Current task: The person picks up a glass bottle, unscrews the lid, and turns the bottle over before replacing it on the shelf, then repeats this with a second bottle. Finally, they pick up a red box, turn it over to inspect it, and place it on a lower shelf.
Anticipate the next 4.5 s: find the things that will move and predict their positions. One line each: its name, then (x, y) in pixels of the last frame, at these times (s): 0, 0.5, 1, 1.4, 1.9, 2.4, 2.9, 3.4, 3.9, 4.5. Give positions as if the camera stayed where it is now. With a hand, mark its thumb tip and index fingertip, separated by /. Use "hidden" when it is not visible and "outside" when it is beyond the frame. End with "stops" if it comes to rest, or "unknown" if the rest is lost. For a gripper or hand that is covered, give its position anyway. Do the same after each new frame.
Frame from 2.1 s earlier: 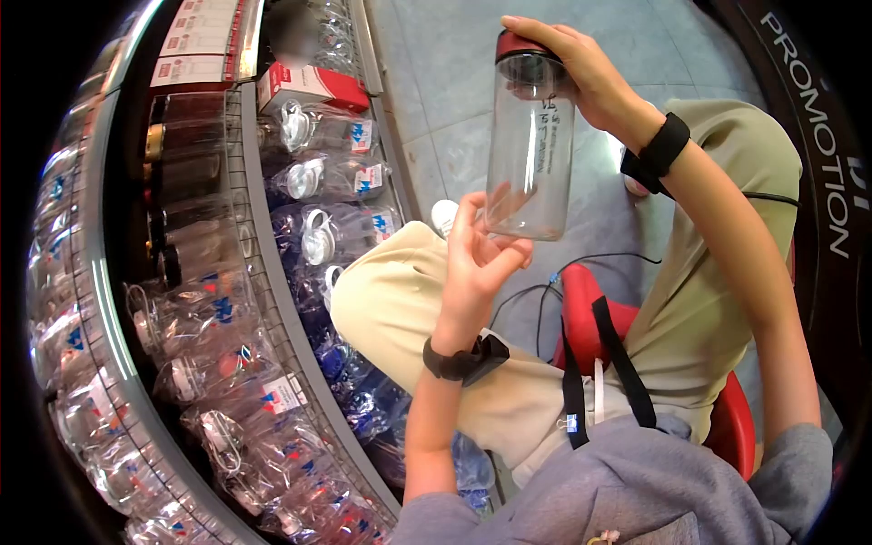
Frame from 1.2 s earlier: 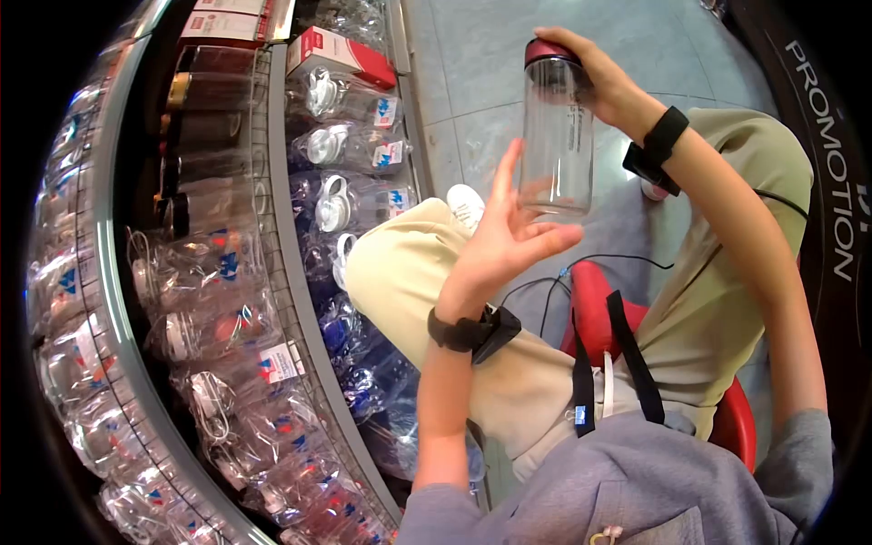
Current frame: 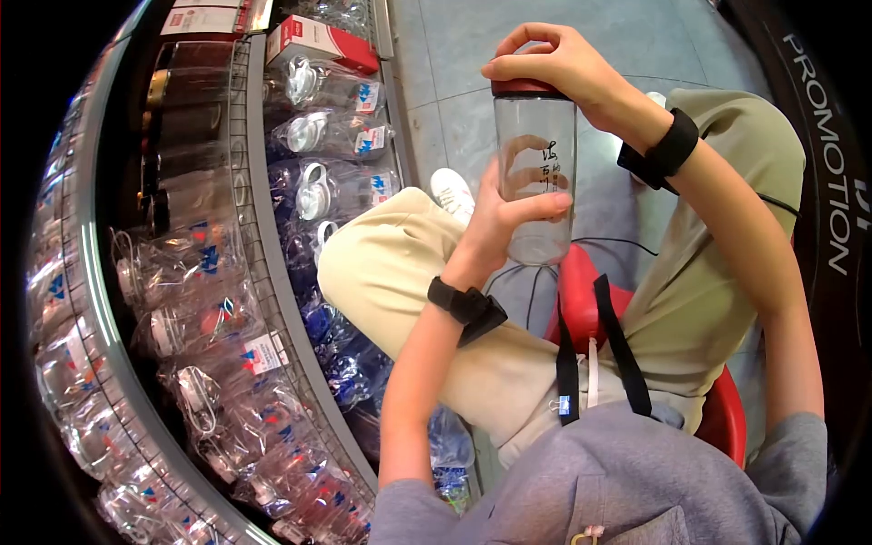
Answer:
clear glass bottle with red lid: (537, 173) (540, 177) (524, 171) (513, 175) (511, 171) (507, 169) (514, 182) (503, 189) (477, 167) (484, 173)
red bottle lid: (531, 86) (527, 70) (508, 78) (498, 70) (534, 106) (541, 111) (527, 98) (524, 67) (526, 69) (523, 88)
left hand: (565, 200)/(544, 149) (528, 160)/(565, 144) (514, 147)/(537, 151) (490, 147)/(535, 146) (542, 204)/(488, 145) (536, 200)/(490, 150) (542, 210)/(518, 161) (524, 231)/(512, 149) (517, 191)/(463, 134) (514, 194)/(464, 137)
right hand: (486, 71)/(495, 64) (494, 50)/(469, 34) (484, 84)/(506, 68) (510, 70)/(471, 35) (491, 103)/(471, 79) (550, 152)/(507, 113) (516, 127)/(488, 94) (516, 21)/(466, 41) (526, 10)/(463, 70) (526, 47)/(449, 60)

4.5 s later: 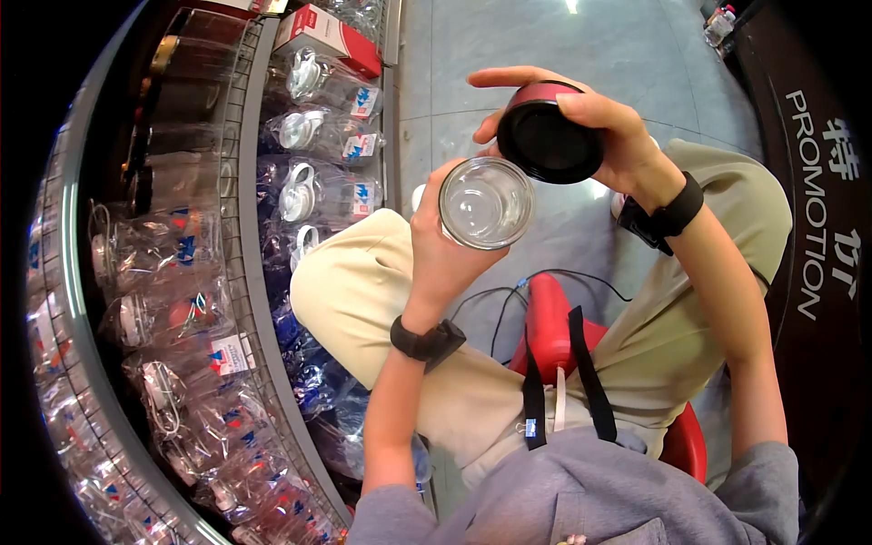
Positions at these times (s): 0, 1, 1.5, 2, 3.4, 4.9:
clear glass bottle with red lid: (485, 204) (501, 219) (503, 222) (513, 231) (515, 199) (177, 84)
red bottle lid: (549, 134) (516, 148) (517, 151) (528, 161) (510, 124) (154, 47)
left hand: (510, 228)/(472, 165) (541, 245)/(502, 189) (537, 244)/(498, 194) (538, 253)/(523, 203) (546, 203)/(500, 175) (471, 186)/(438, 166)
right hand: (568, 99)/(476, 88) (538, 192)/(481, 118) (504, 178)/(505, 134) (501, 152)/(492, 108) (498, 112)/(500, 87) (152, 83)/(169, 38)

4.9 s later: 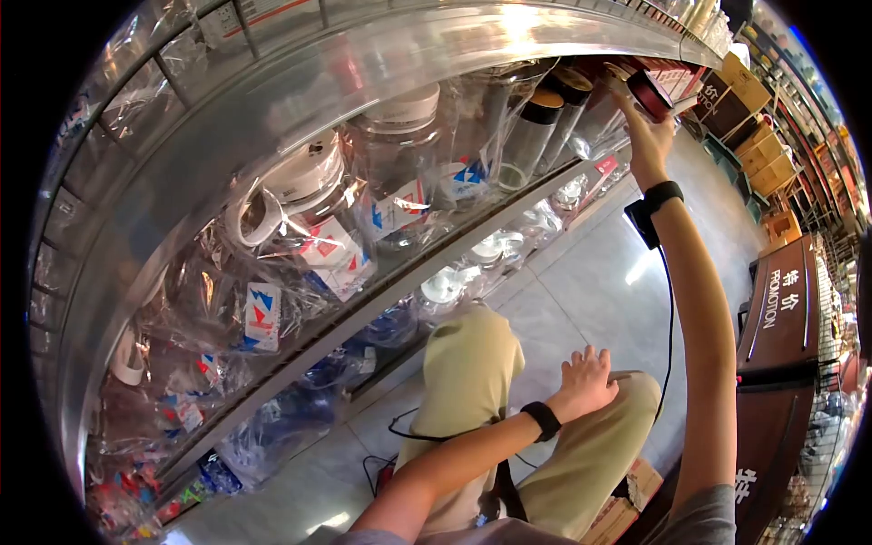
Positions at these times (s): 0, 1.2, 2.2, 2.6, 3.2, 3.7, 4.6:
clear glass bottle with red lid: (609, 120) (587, 117) (584, 126) stops
red bottle lid: (649, 95) (602, 81) hidden hidden hidden hidden hidden
left hand: (609, 385)/(602, 358) (615, 394)/(609, 371) (613, 395)/(619, 378) (606, 390)/(618, 373) (610, 390)/(620, 374) (611, 392)/(621, 377) (607, 388)/(619, 369)
right hand: (618, 96)/(645, 101) (576, 98)/(617, 85) (564, 93)/(566, 77) (579, 98)/(552, 75) (583, 101)/(559, 83) (573, 89)/(550, 62) (599, 108)/(589, 88)

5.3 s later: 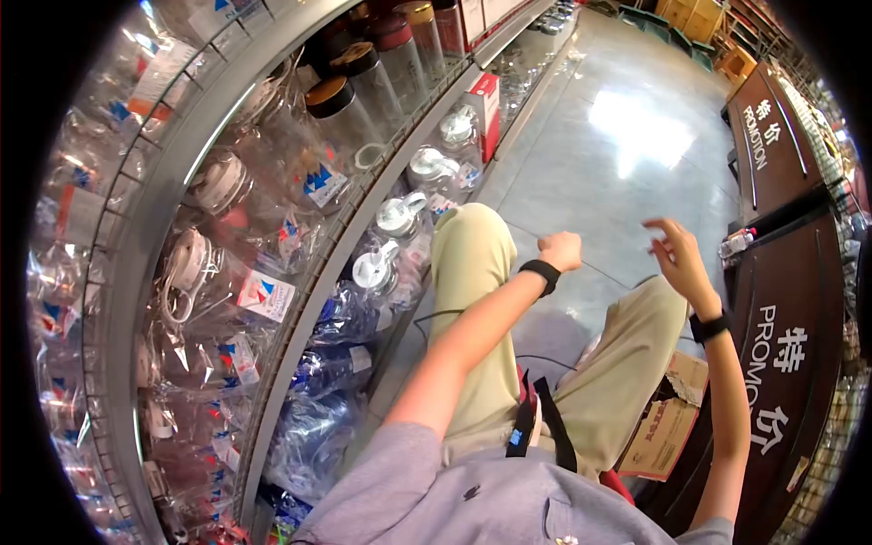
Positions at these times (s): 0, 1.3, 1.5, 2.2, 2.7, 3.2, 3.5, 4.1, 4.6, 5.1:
clear glass bottle with gold lid: (426, 44) (426, 44) (426, 44) (429, 47) (455, 25) (616, 90) (630, 132) (620, 173) stops
gold bottle lid: (416, 12) (416, 12) (416, 12) (420, 16) outside (629, 35) (647, 94) (634, 144) (624, 151) (643, 136)
left hand: (567, 260)/(570, 255) (493, 70)/(492, 56) (461, 35)/(463, 21) (466, 95)/(435, 65) (484, 74)/(443, 46) (620, 128)/(595, 89) (644, 155)/(623, 119) (646, 168)/(626, 130) (622, 131)/(619, 134) (625, 188)/(613, 146)
right hand: (658, 240)/(649, 225) (586, 104)/(579, 97) (593, 53)/(583, 47) (430, 29)/(402, 4) (470, 19)/outside (627, 29)/(620, 33) (650, 82)/(638, 93) (641, 130)/(625, 139) (631, 141)/(619, 148) (651, 133)/(636, 131)

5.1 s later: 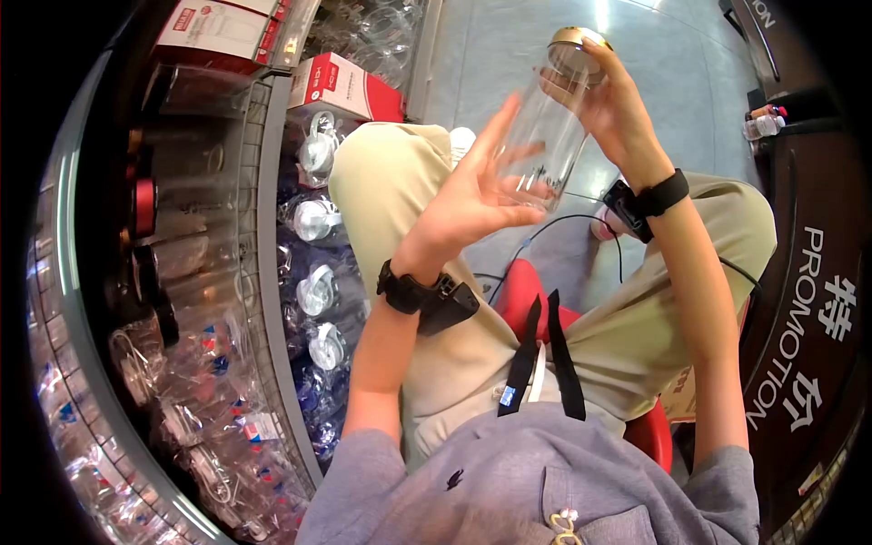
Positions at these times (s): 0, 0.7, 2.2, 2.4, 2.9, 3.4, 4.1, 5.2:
clear glass bottle with gold lid: (549, 129) (564, 188) (523, 168) (506, 157) (485, 139) (483, 134) (514, 148) (513, 156)
gold bottle lid: (579, 50) (561, 74) (575, 143) (560, 135) (552, 103) (587, 68) (589, 68) (558, 116)
left hand: (545, 222)/(517, 106) (577, 219)/(594, 183) (524, 201)/(517, 137) (495, 184)/(489, 124) (499, 177)/(471, 116) (514, 185)/(473, 120) (519, 178)/(482, 111) (518, 191)/(494, 122)
right hand: (591, 43)/(563, 41) (603, 64)/(521, 64) (535, 153)/(540, 91) (545, 151)/(556, 98) (554, 145)/(532, 62) (645, 91)/(544, 36) (644, 87)/(541, 44) (567, 164)/(531, 62)

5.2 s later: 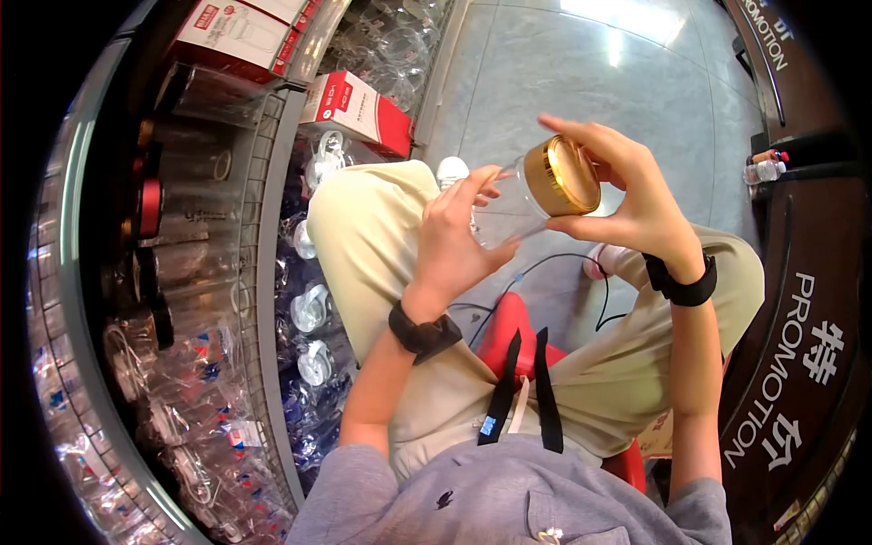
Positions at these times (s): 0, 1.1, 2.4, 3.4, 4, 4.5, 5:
clear glass bottle with gold lid: (515, 203) (486, 199) (503, 214) (510, 209) (401, 237) (253, 354) (251, 365)
gold bottle lid: (563, 176) (503, 141) (552, 196) (557, 193) (412, 187) (207, 313) (233, 340)
left hand: (515, 239)/(500, 170) (518, 242)/(489, 174) (531, 238)/(511, 163) (528, 233)/(511, 161) (457, 311)/(405, 214) (276, 365)/(228, 325) (280, 374)/(233, 348)
right hand: (566, 224)/(544, 119) (533, 193)/(538, 100) (575, 229)/(522, 129) (581, 201)/(534, 128) (431, 291)/(409, 189) (205, 329)/(180, 255) (182, 230)/(184, 168)

